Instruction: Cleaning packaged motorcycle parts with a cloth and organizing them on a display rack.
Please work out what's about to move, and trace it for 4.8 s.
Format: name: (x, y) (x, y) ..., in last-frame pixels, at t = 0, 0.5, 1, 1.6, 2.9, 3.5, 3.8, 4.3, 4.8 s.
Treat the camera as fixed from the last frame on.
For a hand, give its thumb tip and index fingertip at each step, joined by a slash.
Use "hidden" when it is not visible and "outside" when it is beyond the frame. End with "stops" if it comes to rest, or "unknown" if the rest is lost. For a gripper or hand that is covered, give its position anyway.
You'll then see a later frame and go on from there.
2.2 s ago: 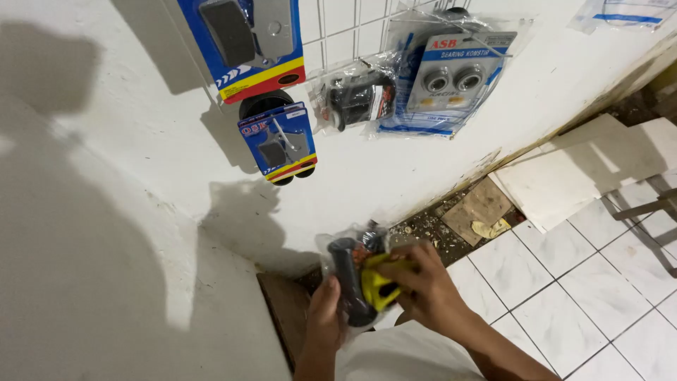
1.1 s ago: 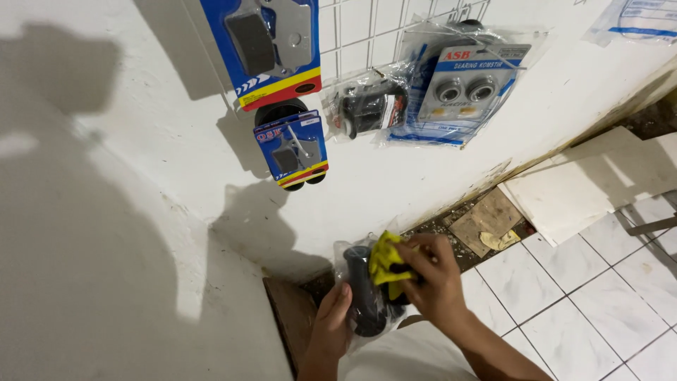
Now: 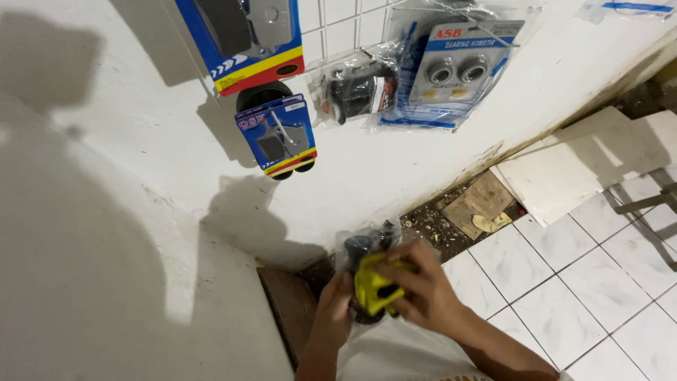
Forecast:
clear bag of black handlebar grips: (363, 270) (362, 271) (362, 272) (364, 275) (354, 267) (353, 276) (353, 266) (344, 260) (344, 264)
yellow cloth: (377, 283) (378, 272) (379, 287) (380, 276) hidden (360, 272) (365, 299) (363, 298) (375, 308)
left hand: (345, 274)/(364, 265) (344, 276)/(361, 268) (346, 280)/(360, 272) (347, 281)/(359, 272) (322, 278)/(341, 259) (334, 280)/(351, 267) (337, 280)/(348, 271) (325, 276)/(345, 265) (322, 277)/(337, 260)

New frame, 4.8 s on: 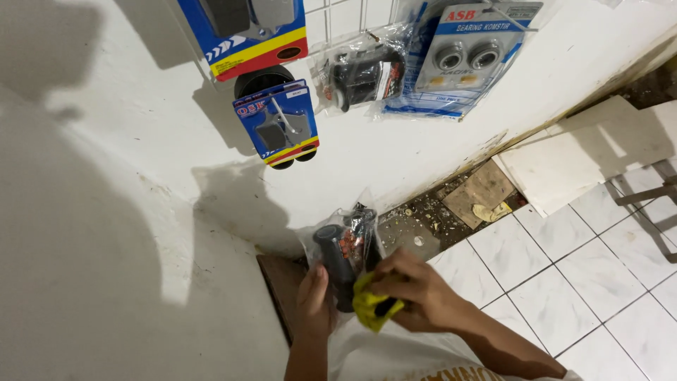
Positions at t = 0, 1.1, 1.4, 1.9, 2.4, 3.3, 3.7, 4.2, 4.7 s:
clear bag of black handlebar grips: (345, 255) (330, 262) (349, 269) (330, 258) (356, 263) (331, 244) (344, 253) (344, 261) (343, 262)
yellow cloth: (376, 302) (397, 286) (398, 254) (418, 297) (417, 307) (367, 329) (414, 320) (396, 272) (394, 277)
left hand: (322, 268)/(338, 252) (289, 264)/(314, 239) (308, 272)/(335, 254) (285, 263)/(309, 236) (317, 267)/(336, 250) (300, 279)/(322, 251) (297, 286)/(331, 242) (298, 289)/(329, 258) (297, 282)/(327, 258)
right hand: (383, 306)/(370, 287) (400, 292)/(390, 268) (403, 262)/(396, 236) (425, 301)/(407, 289) (417, 301)/(401, 286) (379, 327)/(356, 307) (423, 328)/(401, 309) (412, 281)/(385, 273) (409, 287)/(387, 271)

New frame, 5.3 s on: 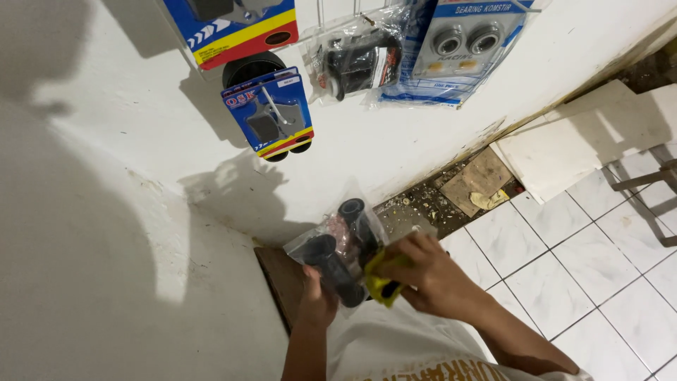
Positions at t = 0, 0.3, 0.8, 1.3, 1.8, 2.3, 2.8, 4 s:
clear bag of black handlebar grips: (342, 251) (350, 255) (348, 250) (347, 247) (347, 245) (348, 244) (358, 252) (348, 258)
yellow cloth: (385, 276) (381, 251) (377, 269) (378, 284) (371, 303) (373, 302) (385, 265) (402, 266)
left hand: (303, 266)/(333, 244) (319, 270)/(344, 255) (320, 265)/(346, 253) (315, 257)/(347, 241) (318, 251)/(350, 242) (312, 253)/(348, 238) (322, 262)/(349, 248) (291, 255)/(336, 232)
right hand: (390, 285)/(379, 271) (394, 266)/(381, 236) (393, 278)/(375, 260) (390, 295)/(367, 281) (381, 308)/(363, 300) (384, 310)/(365, 299) (402, 274)/(379, 258) (415, 277)/(398, 247)

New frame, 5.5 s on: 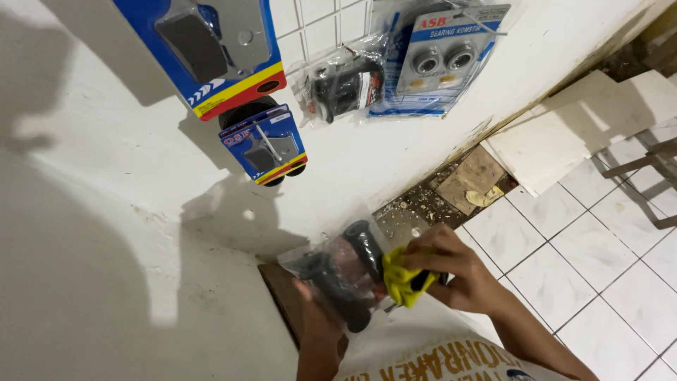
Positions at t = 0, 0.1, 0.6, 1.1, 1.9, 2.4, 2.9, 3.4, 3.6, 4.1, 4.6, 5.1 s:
clear bag of black handlebar grips: (343, 275) (341, 275) (350, 290) (351, 290) (356, 281) (348, 267) (368, 276) (366, 273) (363, 271) (368, 274) (368, 270) (362, 264)
yellow cloth: (407, 277) (410, 286) (423, 295) (421, 293) (415, 270) (413, 263) (395, 247) (396, 247) (393, 269) (388, 254) (384, 271) (372, 286)
left hand: (289, 278)/(324, 256) (288, 281)/(325, 259) (294, 281)/(325, 263) (296, 280)/(330, 267) (300, 278)/(341, 270) (303, 267)/(334, 249) (337, 273)/(359, 264) (336, 273)/(362, 272) (334, 274)/(357, 270) (340, 272)/(370, 270) stops
right hand: (417, 287)/(403, 263) (418, 296)/(403, 276) (436, 300)/(417, 286) (432, 299)/(415, 287) (423, 276)/(410, 256) (419, 277)/(407, 258) (408, 259)/(397, 239) (406, 260)/(395, 239) (404, 278)/(390, 261) (401, 267)/(388, 246) (397, 283)/(383, 262) (390, 295)/(369, 278)

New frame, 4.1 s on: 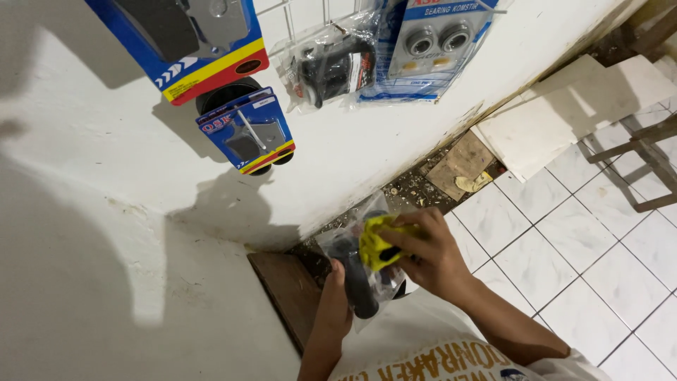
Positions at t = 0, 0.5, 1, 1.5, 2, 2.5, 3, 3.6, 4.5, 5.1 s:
clear bag of black handlebar grips: (361, 261) (361, 257) (354, 252) (347, 245) (346, 246) (348, 246) (355, 250) (363, 252) (347, 252) (343, 250)
yellow cloth: (382, 242) (377, 260) (365, 275) (364, 286) (369, 305) (371, 301) (360, 274) (372, 268) (386, 281) (388, 274)
left hand: (332, 259)/(362, 257) (332, 256)/(362, 253) (333, 257)/(360, 255) (322, 253)/(353, 249) (310, 252)/(348, 237) (312, 253)/(345, 237) (322, 254)/(356, 244) (330, 256)/(362, 245) (307, 252)/(342, 237) (302, 252)/(338, 238)
right hand: (394, 255)/(382, 234) (390, 272)/(376, 251) (383, 283)/(362, 267) (381, 293)/(361, 283) (381, 311)/(362, 306) (383, 306)/(363, 300) (373, 283)/(356, 270) (379, 281)/(366, 264) (395, 288)/(380, 275) (394, 280)/(380, 268)

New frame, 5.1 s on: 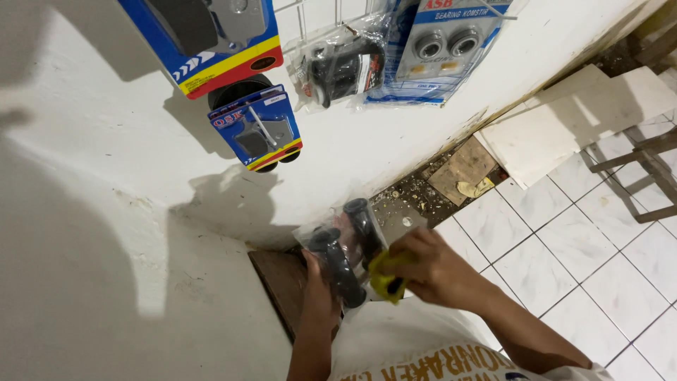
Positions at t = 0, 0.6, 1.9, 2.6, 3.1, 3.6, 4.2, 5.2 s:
clear bag of black handlebar grips: (345, 251) (341, 251) (353, 267) (361, 277) (348, 272) (342, 266) (345, 265) (357, 261)
yellow cloth: (389, 275) (393, 270) (410, 254) (417, 251) (417, 271) (409, 264) (413, 262) (391, 247)
left hand: (304, 252)/(339, 239) (297, 253)/(327, 240) (305, 253)/(345, 239) (313, 262)/(346, 259) (308, 253)/(344, 245) (301, 259)/(331, 252) (304, 258)/(334, 244) (316, 260)/(351, 256)
right hand: (395, 281)/(381, 268) (397, 277)/(384, 262) (421, 261)/(407, 242) (416, 253)/(409, 234) (420, 277)/(407, 262) (418, 273)/(403, 259) (422, 273)/(405, 254) (396, 259)/(390, 236)

